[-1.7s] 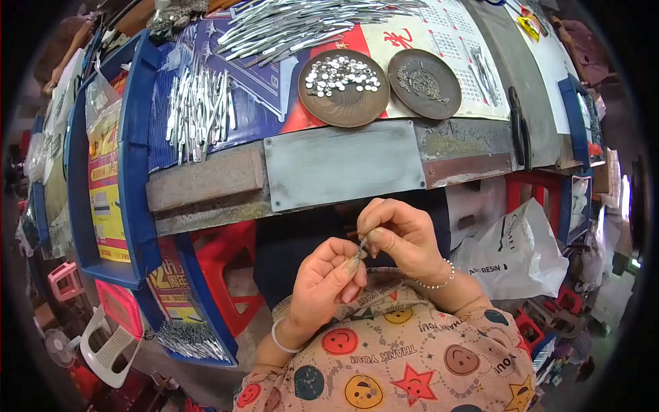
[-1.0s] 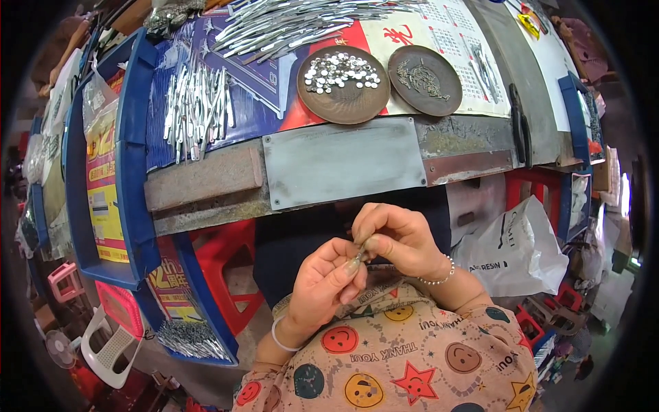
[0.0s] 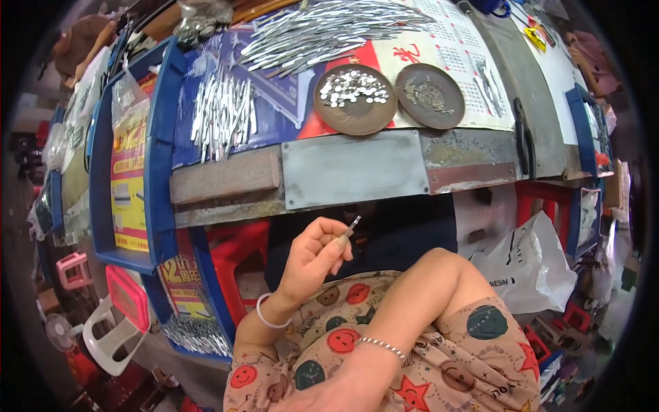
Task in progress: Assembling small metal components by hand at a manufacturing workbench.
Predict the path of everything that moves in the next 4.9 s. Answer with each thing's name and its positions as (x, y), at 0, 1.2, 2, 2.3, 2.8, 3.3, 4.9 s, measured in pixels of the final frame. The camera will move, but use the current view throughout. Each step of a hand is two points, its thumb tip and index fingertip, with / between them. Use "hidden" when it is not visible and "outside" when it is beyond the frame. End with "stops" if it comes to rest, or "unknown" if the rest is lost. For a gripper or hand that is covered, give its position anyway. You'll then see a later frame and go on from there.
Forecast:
slim silver metal handle: (350, 229) (339, 251) (336, 255) (330, 268) (332, 260) (360, 271) (380, 279)
left hand: (341, 240)/(347, 233) (330, 259)/(336, 255) (327, 266)/(333, 260) (322, 277)/(328, 272) (323, 270)/(327, 266) (351, 280)/(356, 273) (368, 289)/(374, 281)
right hand: outside outside (358, 300)/(372, 291) outside outside (365, 265)/(375, 264) (363, 119)/(362, 108)

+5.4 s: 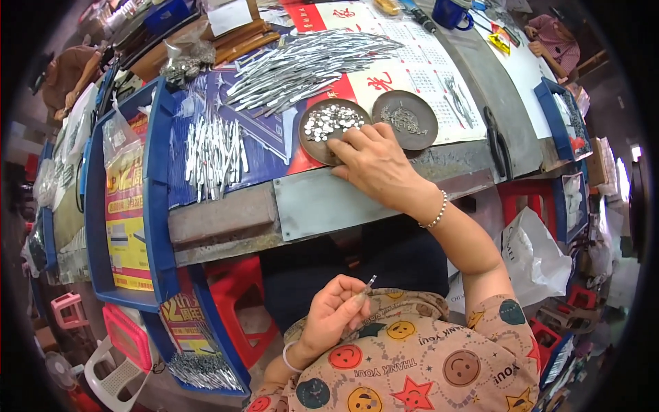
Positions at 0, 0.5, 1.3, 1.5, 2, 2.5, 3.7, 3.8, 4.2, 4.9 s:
slim silver metal handle: (368, 286) (382, 303) (370, 271) (371, 274) (357, 273) (362, 268) (358, 274) (358, 270) (352, 271) (341, 269)
left hand: (359, 296)/(363, 288) (371, 313)/(378, 303) (365, 288)/(368, 272) (367, 293)/(370, 272) (363, 288)/(356, 283) (362, 288)/(356, 273) (358, 289)/(348, 281) (358, 291)/(349, 282) (356, 288)/(345, 279) (346, 287)/(334, 281)
right hand: (341, 169)/(339, 148) (336, 168)/(339, 161) (378, 287)/(382, 280) (376, 289)/(383, 283) (365, 281)/(367, 271) (357, 276)/(368, 269) (351, 283)/(368, 275) (359, 266)/(370, 266) (350, 270)/(361, 266) (334, 279)/(354, 274)

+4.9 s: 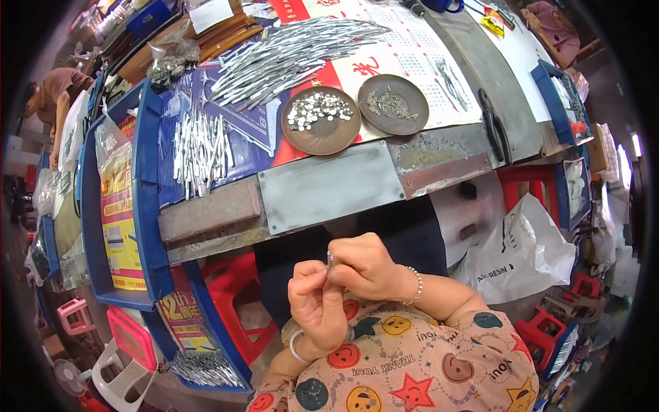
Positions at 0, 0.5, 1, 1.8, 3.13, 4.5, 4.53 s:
slim silver metal handle: (329, 264) (339, 258) (353, 260) (212, 165) hidden hidden hidden
slim silver metal handle: hidden hidden hidden hidden (357, 222) (359, 244) (360, 242)
left hand: (336, 282)/(322, 276) (345, 284)/(331, 265) (341, 276)/(346, 263) (215, 178)/(213, 173) (326, 240)/(321, 234) (351, 256)/(360, 248) (351, 255)/(360, 247)
right hand: (321, 274)/(344, 269) (333, 272)/(347, 267) (360, 238)/(366, 255) (337, 262)/(341, 257) (379, 217)/(369, 190) (408, 102)/(412, 98) (408, 103)/(412, 99)

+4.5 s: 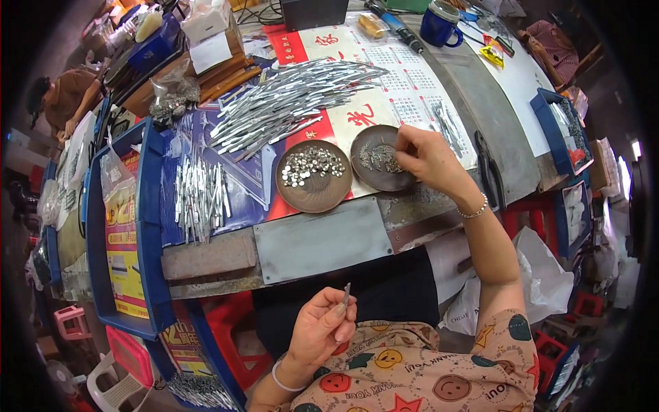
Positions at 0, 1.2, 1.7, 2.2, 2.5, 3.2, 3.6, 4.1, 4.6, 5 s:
slim silver metal handle: (347, 296) (343, 284) (342, 284) (354, 293) (354, 302) (341, 296) (325, 306) (328, 297) (333, 285) (344, 291)
left hand: (338, 307)/(348, 300) (333, 291)/(341, 292) (340, 296)/(340, 300) (348, 305)/(349, 308) (350, 312)/(348, 316) (334, 306)/(346, 296) (323, 318)/(330, 306) (325, 312)/(329, 300) (331, 302)/(332, 284) (343, 308)/(344, 286)
right hand: (402, 156)/(406, 151) (349, 289)/(357, 285) (346, 293)/(355, 292) (357, 301)/(363, 297) (360, 311)/(363, 306) (349, 292)/(347, 283) (341, 184)/(333, 176) (345, 210)/(339, 201) (347, 302)/(347, 297) (349, 301)/(356, 295)

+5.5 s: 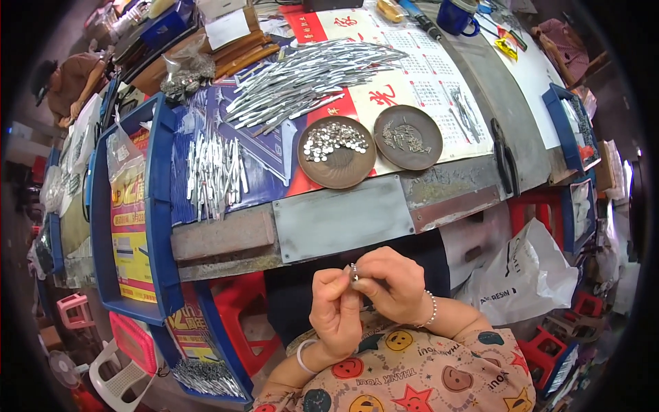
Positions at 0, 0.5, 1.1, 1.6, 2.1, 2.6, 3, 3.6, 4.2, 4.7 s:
slim silver metal handle: (353, 274) (370, 277) (359, 286) (358, 284) (357, 286) (356, 284) (358, 282) (372, 295) (206, 167) hidden
small silver metal disc: (356, 278) (373, 283) (361, 291) (359, 291) (358, 292) hidden hidden hidden hidden hidden
left hand: (354, 290)/(350, 276) (366, 294)/(368, 280) (357, 301)/(349, 291) (357, 301)/(352, 296) (354, 301)/(347, 293) (353, 302)/(346, 292) (355, 297)/(352, 286) (362, 301)/(370, 294) (209, 170)/(207, 161) (269, 134)/(270, 126)
right hand: (353, 283)/(362, 273) (369, 259)/(377, 258) (348, 314)/(376, 264) (348, 290)/(366, 290) (348, 303)/(360, 297) (344, 291)/(358, 286) (370, 275)/(369, 287) (368, 279)/(378, 284) (351, 294)/(359, 286) (342, 307)/(353, 295)

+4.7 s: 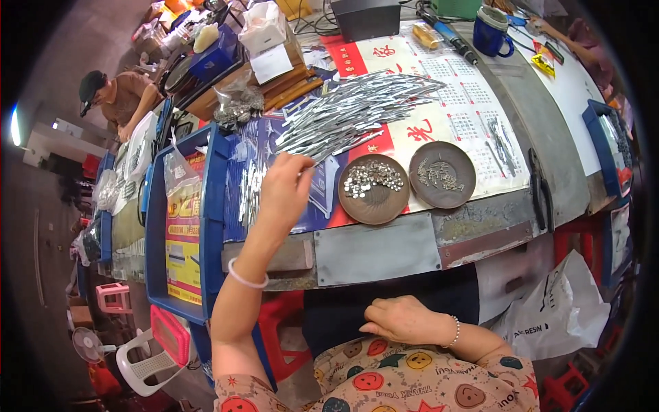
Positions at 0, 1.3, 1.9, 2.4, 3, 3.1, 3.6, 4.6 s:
slim silver metal handle: (314, 165) (382, 317) (382, 318) (382, 312) (383, 309) (384, 309) (377, 301) (368, 295)
left hand: (310, 172)/(311, 164) (375, 326)/(373, 316) (376, 327)/(383, 321) (375, 323)/(386, 314) (375, 321)/(388, 310) (375, 320)/(388, 310) (368, 312)/(376, 310) (364, 306)/(367, 308)
right hand: (365, 330)/(378, 320) (388, 308)/(383, 299) (442, 191)/(447, 182) (452, 171)/(455, 168) (454, 171)/(451, 163) (454, 171)/(448, 162) (437, 202)/(440, 202) (370, 301)/(383, 298)

